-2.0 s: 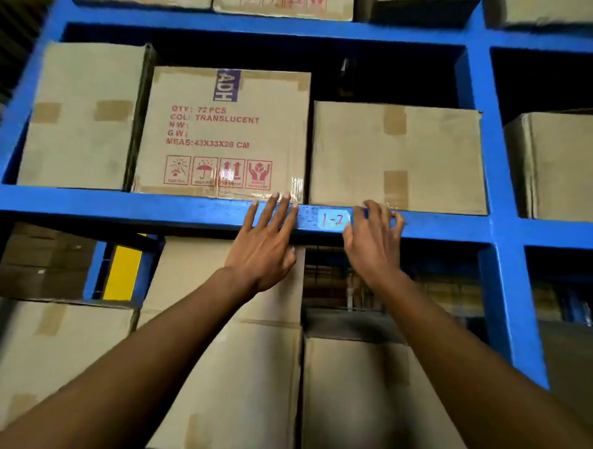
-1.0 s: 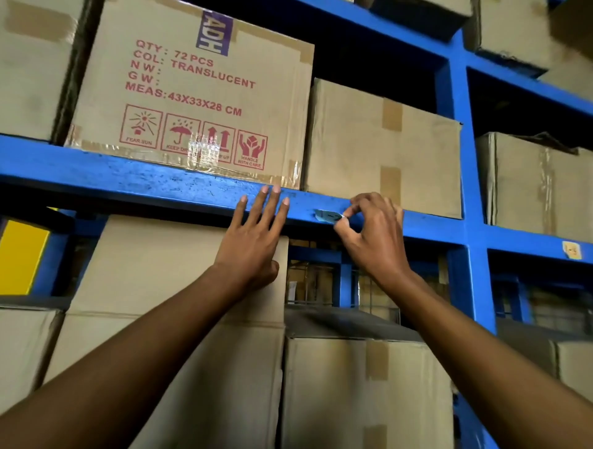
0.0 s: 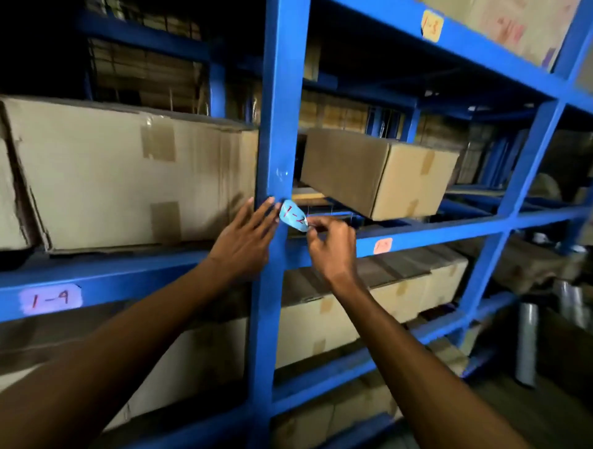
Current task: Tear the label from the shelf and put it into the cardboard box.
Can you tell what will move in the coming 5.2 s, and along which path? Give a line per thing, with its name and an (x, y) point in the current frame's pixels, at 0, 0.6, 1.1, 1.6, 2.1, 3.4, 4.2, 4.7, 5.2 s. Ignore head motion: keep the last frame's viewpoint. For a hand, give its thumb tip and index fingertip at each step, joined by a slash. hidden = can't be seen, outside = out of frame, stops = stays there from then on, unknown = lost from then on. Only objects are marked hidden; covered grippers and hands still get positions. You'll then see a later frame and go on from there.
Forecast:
light blue label marked 1-2: (294, 216) outside outside outside stops
purple label marked 1-4: (51, 299) (51, 299) (51, 299) (51, 299) (51, 299) (69, 296) (247, 315) (292, 397) outside
left hand: (270, 243)/(280, 209) (259, 379)/(274, 339) (262, 385)/(283, 350) (264, 394)/(282, 352) (128, 393)/(145, 331) outside (156, 333)/(167, 279) (260, 380)/(272, 331) (268, 416)/(277, 371)
right hand: (311, 230)/(305, 220) outside outside outside (217, 382)/(216, 372) (62, 290)/(69, 295) (256, 324)/(245, 331) (311, 397)/(307, 404) outside

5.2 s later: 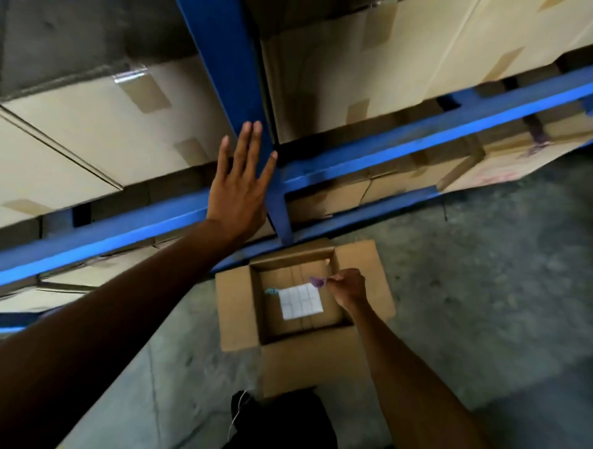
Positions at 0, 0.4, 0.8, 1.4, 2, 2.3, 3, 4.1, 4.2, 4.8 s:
purple label marked 1-4: (317, 282) (326, 286) (357, 308) stops
orange label marked 1-3: hidden hidden hidden hidden hidden hidden hidden outside (293, 108) (307, 281)
left hand: (264, 199)/(273, 146) (265, 196)/(273, 147) (273, 201)/(276, 149) (334, 46)/outside unknown
right hand: (326, 281)/(329, 290) (330, 289)/(327, 288) (332, 281)/(334, 281) (473, 60)/(456, 70) unknown

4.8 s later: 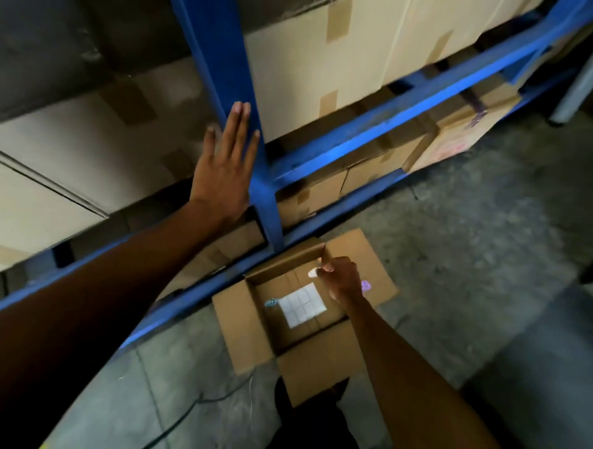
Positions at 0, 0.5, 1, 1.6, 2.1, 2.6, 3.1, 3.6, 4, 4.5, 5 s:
orange label marked 1-3: (314, 272) (314, 300) stops
pink label marked 1-5: outside outside outside outside outside outside outside (313, 159) (325, 244) (323, 276) (303, 272)
left hand: (255, 182)/(257, 124) (250, 186)/(259, 123) (291, 124)/(308, 17) outside outside outside (293, 8)/outside (255, 154)/(254, 84) (263, 186)/(265, 134) (259, 205)/(260, 160) (267, 208)/(265, 161)
right hand: (320, 270)/(323, 273) (321, 277)/(323, 276) (391, 173)/(391, 169) outside outside outside outside (323, 174)/(334, 173) (329, 256)/(337, 254) (331, 263)/(331, 270) (342, 265)/(341, 269)

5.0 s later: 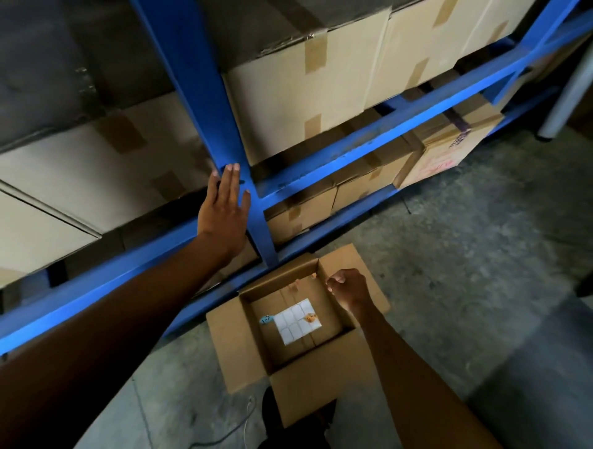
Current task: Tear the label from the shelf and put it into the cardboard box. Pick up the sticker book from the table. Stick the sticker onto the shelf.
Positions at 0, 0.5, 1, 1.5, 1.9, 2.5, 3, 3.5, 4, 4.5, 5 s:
left hand: (252, 227)/(250, 183) (344, 288)/(348, 253) outside outside outside outside outside unknown
right hand: (328, 281)/(328, 284) (381, 307)/(389, 285) outside outside outside outside outside unknown

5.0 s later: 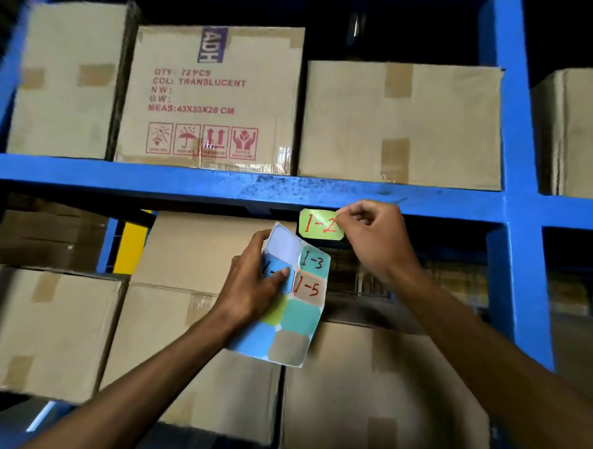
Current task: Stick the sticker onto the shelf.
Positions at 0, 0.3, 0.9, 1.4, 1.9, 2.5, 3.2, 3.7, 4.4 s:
multicolored sticker sheet: (285, 296) (279, 278) (273, 268) (275, 268) (271, 268) (264, 263) (269, 279) (267, 280) (306, 300)
green sticker marked 1-2: (322, 224) (315, 193) (306, 190) stops
blue sticker marked 1-4: (277, 274) (277, 253) hidden hidden hidden hidden hidden hidden (290, 280)
left hand: (287, 268)/(283, 233) (290, 251)/(283, 189) (287, 243)/(294, 184) (286, 243)/(294, 185) (284, 240)/(295, 183) (278, 233)/(301, 173) (280, 253)/(293, 189) (278, 252)/(292, 188) (298, 272)/(282, 222)
right hand: (337, 215)/(333, 220) (333, 184)/(328, 187) (325, 181)/(322, 182) (325, 183)/(320, 184) (325, 185)/(334, 174) (338, 205)/(328, 177) (345, 225)/(334, 193) (339, 213)/(325, 174) (354, 263)/(353, 245)

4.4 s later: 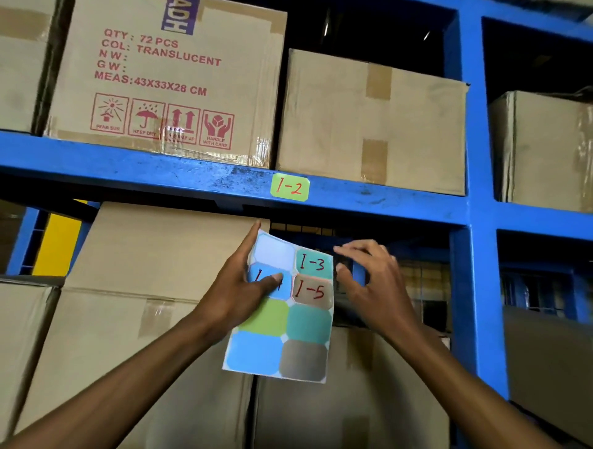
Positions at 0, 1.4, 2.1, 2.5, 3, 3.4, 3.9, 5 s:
multicolored sticker sheet: (285, 304) outside outside outside outside outside outside outside
blue sticker marked 1-4: (270, 282) outside outside outside outside outside outside outside
left hand: (279, 274)/(261, 219) (191, 444)/(203, 415) outside outside outside outside outside outside
right hand: (338, 264)/(335, 245) outside outside outside outside outside outside outside

